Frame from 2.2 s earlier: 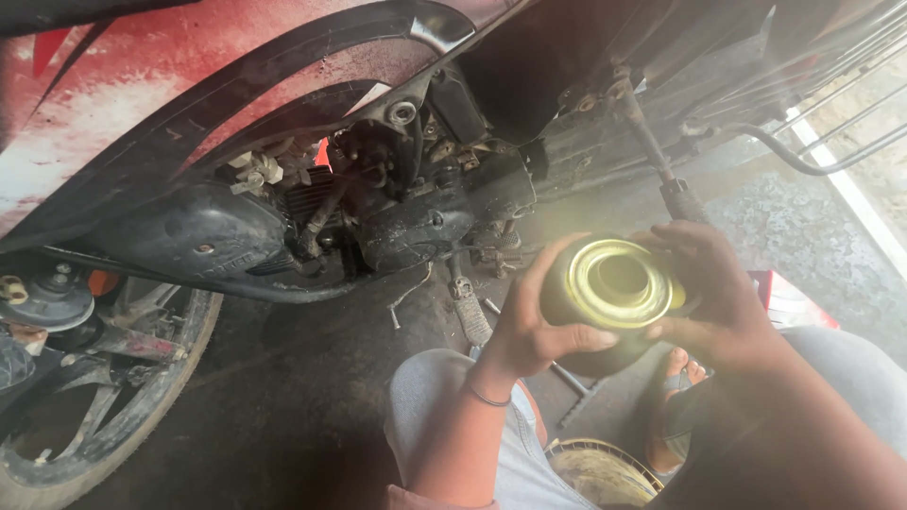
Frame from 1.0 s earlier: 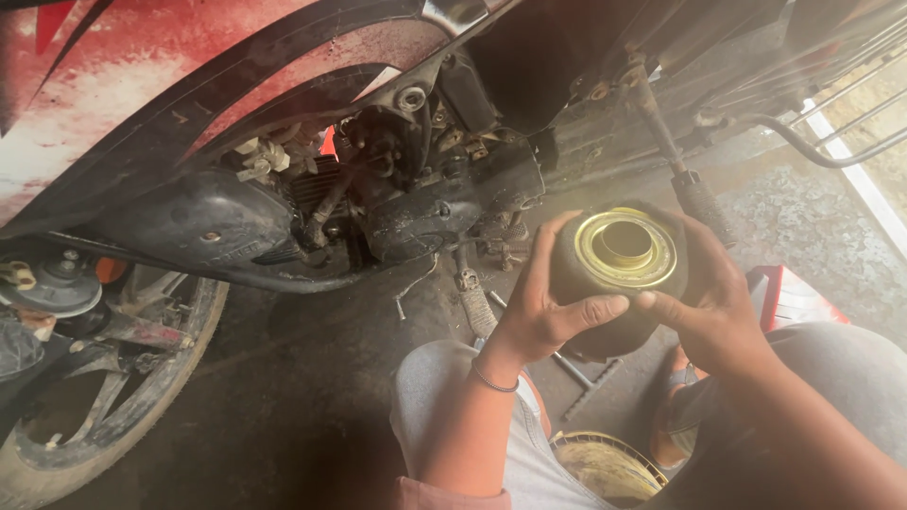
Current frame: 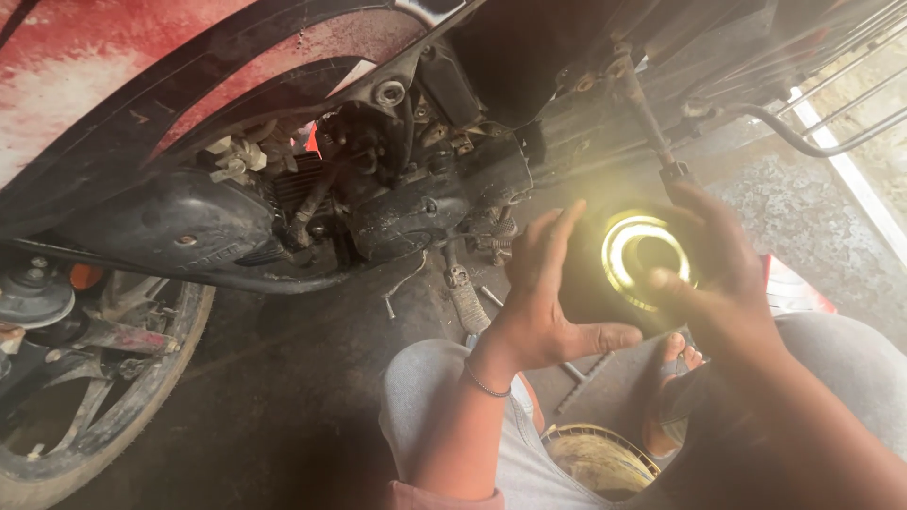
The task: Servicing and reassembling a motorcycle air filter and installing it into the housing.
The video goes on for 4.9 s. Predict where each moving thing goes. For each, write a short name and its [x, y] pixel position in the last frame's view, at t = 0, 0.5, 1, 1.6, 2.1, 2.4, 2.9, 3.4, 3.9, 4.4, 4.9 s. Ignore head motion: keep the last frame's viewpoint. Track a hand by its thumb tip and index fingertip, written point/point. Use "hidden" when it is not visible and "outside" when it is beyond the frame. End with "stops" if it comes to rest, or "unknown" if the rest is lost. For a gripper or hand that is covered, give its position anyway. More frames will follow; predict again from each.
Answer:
cylindrical air filter with dark foam sleeve: [631, 269] [605, 277] [616, 281] [615, 256] [639, 298] [605, 265] [612, 269] [608, 268] [596, 274] [594, 277] [601, 290]
left hand: [632, 332]/[579, 202] [615, 325]/[562, 201] [615, 307]/[585, 212] [647, 318]/[554, 209] [599, 325]/[614, 214] [597, 282]/[560, 198] [600, 286]/[567, 197] [574, 271]/[567, 199] [548, 271]/[566, 207] [538, 275]/[568, 207] [544, 282]/[583, 218]
right hand: [642, 279]/[676, 190] [645, 313]/[665, 192] [642, 305]/[658, 205] [622, 318]/[663, 192] [704, 323]/[663, 196] [659, 290]/[646, 194] [636, 285]/[651, 195] [626, 285]/[644, 188] [651, 273]/[636, 199] [652, 275]/[637, 212] [665, 288]/[641, 237]

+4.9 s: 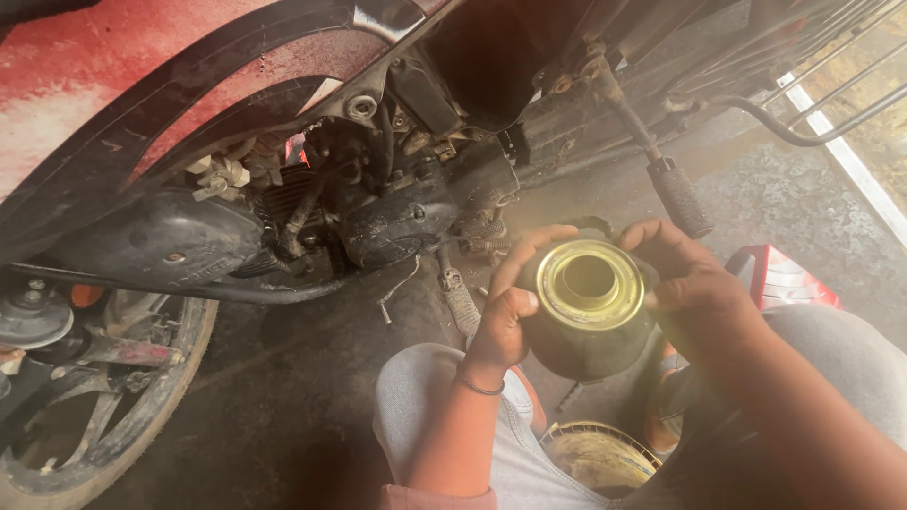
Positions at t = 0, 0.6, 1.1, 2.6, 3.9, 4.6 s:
cylindrical air filter with dark foam sleeve: [587, 302] [587, 304] [585, 300] [583, 259] [583, 225] [582, 232]
left hand: [528, 297]/[566, 231] [528, 306]/[570, 235] [526, 295]/[567, 230] [507, 242]/[533, 206] [596, 300]/[596, 294] [592, 290]/[568, 256]
right hand: [651, 297]/[626, 247] [645, 285]/[627, 250] [645, 260]/[630, 253] [598, 324]/[627, 201] [613, 277]/[641, 218] [615, 285]/[624, 233]

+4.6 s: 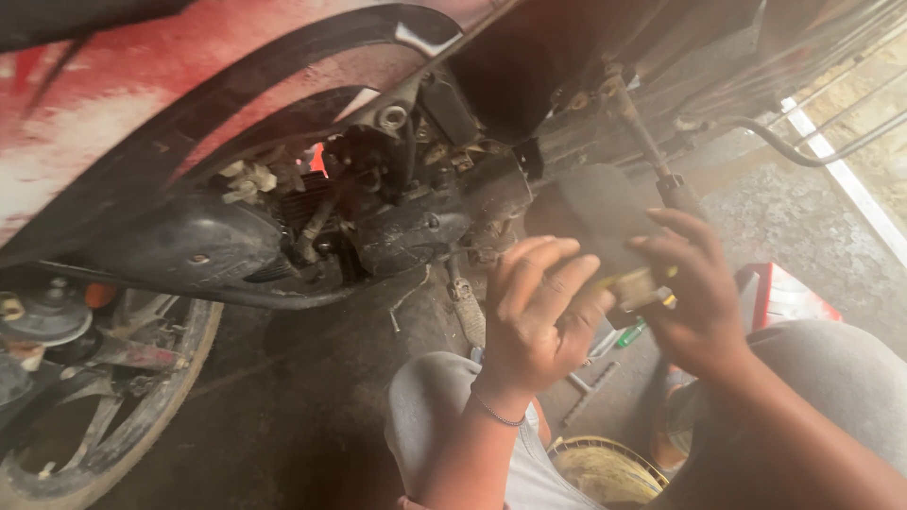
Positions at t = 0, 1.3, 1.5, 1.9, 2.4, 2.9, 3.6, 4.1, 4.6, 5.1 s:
cylindrical air filter with dark foam sleeve: [598, 238] [588, 275] [585, 278] [579, 282] [582, 298] [595, 288] [586, 292] [589, 292] [604, 284] [610, 293]
left hand: [610, 294]/[587, 260] [599, 279]/[565, 234] [597, 275]/[569, 240] [587, 262]/[559, 234] [549, 251]/[549, 242] [558, 286]/[542, 212] [568, 262]/[555, 257] [571, 258]/[551, 255] [607, 292]/[572, 219] [602, 301]/[597, 252]
right hand: [628, 292]/[638, 241] [629, 285]/[651, 233] [635, 271]/[648, 244] [637, 270]/[657, 251] [596, 344]/[600, 281] [644, 269]/[647, 254] [630, 278]/[647, 248] [614, 283]/[625, 226] [623, 301]/[643, 216] [633, 296]/[638, 214]

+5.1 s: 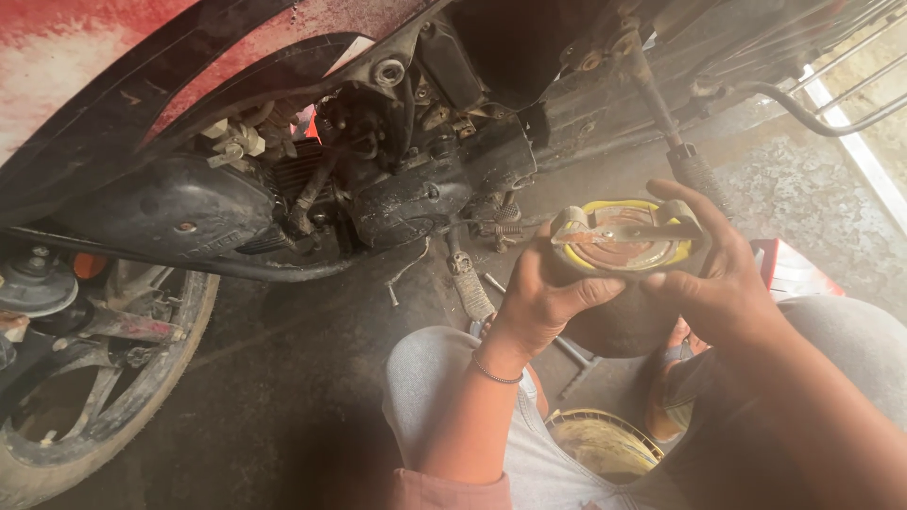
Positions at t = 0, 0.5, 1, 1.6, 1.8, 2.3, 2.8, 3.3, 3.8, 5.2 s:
cylindrical air filter with dark foam sleeve: [621, 273] [618, 261] [609, 254] [613, 259] [618, 264] [605, 249] [604, 258] [592, 249] [614, 246] [612, 262]
left hand: [614, 283]/[607, 230] [612, 271]/[584, 205] [615, 264]/[573, 192] [616, 275]/[579, 195] [607, 282]/[576, 191] [627, 272]/[567, 187] [610, 274]/[583, 207] [614, 260]/[566, 195] [620, 276]/[545, 186] [617, 273]/[547, 181]
right hand: [646, 277]/[652, 190] [630, 281]/[662, 175] [652, 270]/[669, 173] [640, 279]/[662, 180] [659, 272]/[663, 176] [637, 273]/[657, 171] [635, 276]/[657, 178] [630, 268]/[663, 172] [636, 272]/[679, 165] [647, 264]/[675, 181]

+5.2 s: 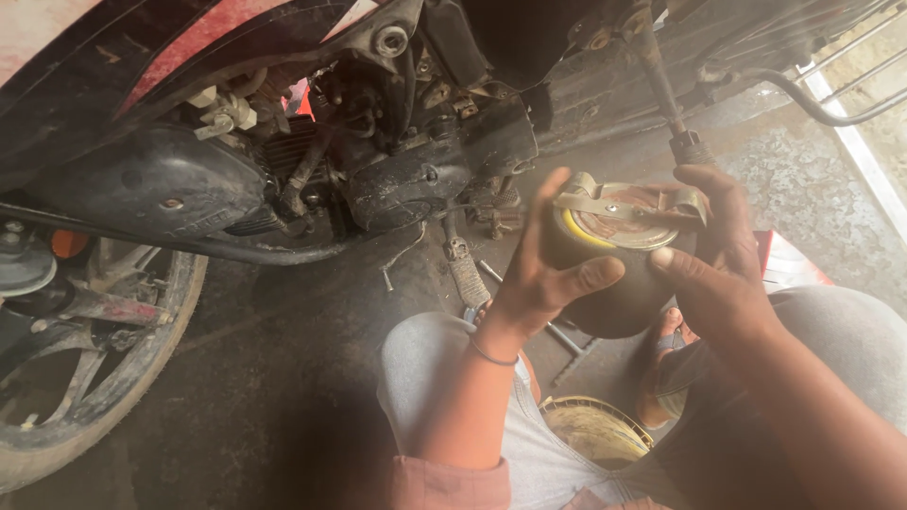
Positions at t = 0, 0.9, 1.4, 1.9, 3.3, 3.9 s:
cylindrical air filter with dark foam sleeve: [618, 255] [625, 246] [626, 247] [647, 247] [623, 243] [626, 232]
left hand: [625, 266]/[553, 169] [622, 268]/[584, 177] [611, 257]/[579, 181] [614, 276]/[583, 171] [622, 266]/[586, 184] [616, 271]/[560, 175]
right hand: [654, 257]/[684, 173] [643, 264]/[689, 156] [660, 259]/[681, 149] [690, 260]/[720, 132] [656, 270]/[664, 164] [639, 269]/[684, 153]

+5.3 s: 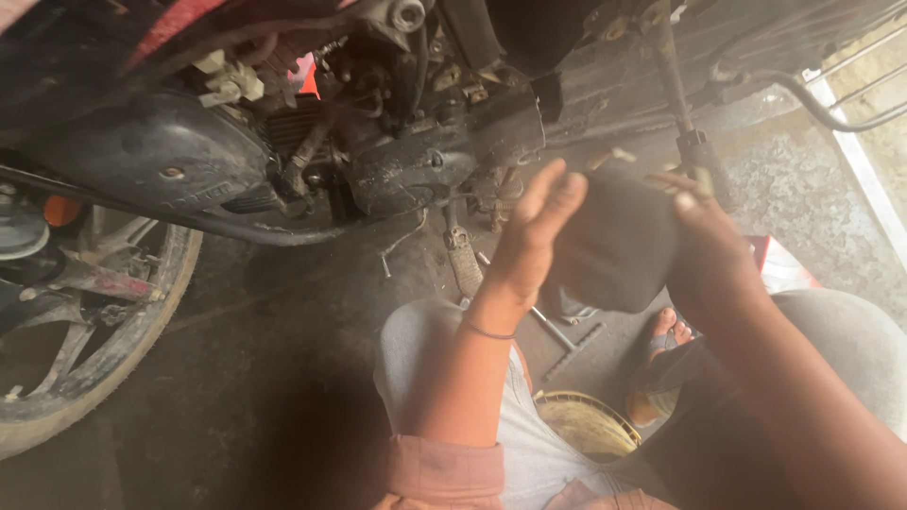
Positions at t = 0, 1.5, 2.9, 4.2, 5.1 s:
cylindrical air filter with dark foam sleeve: [616, 235] outside outside outside outside
left hand: [580, 191]/[560, 166] [531, 21]/outside [508, 6]/outside [498, 20]/outside [595, 122]/[580, 105]
right hand: [657, 253]/[651, 213] [638, 2]/outside outside outside [578, 309]/[613, 334]

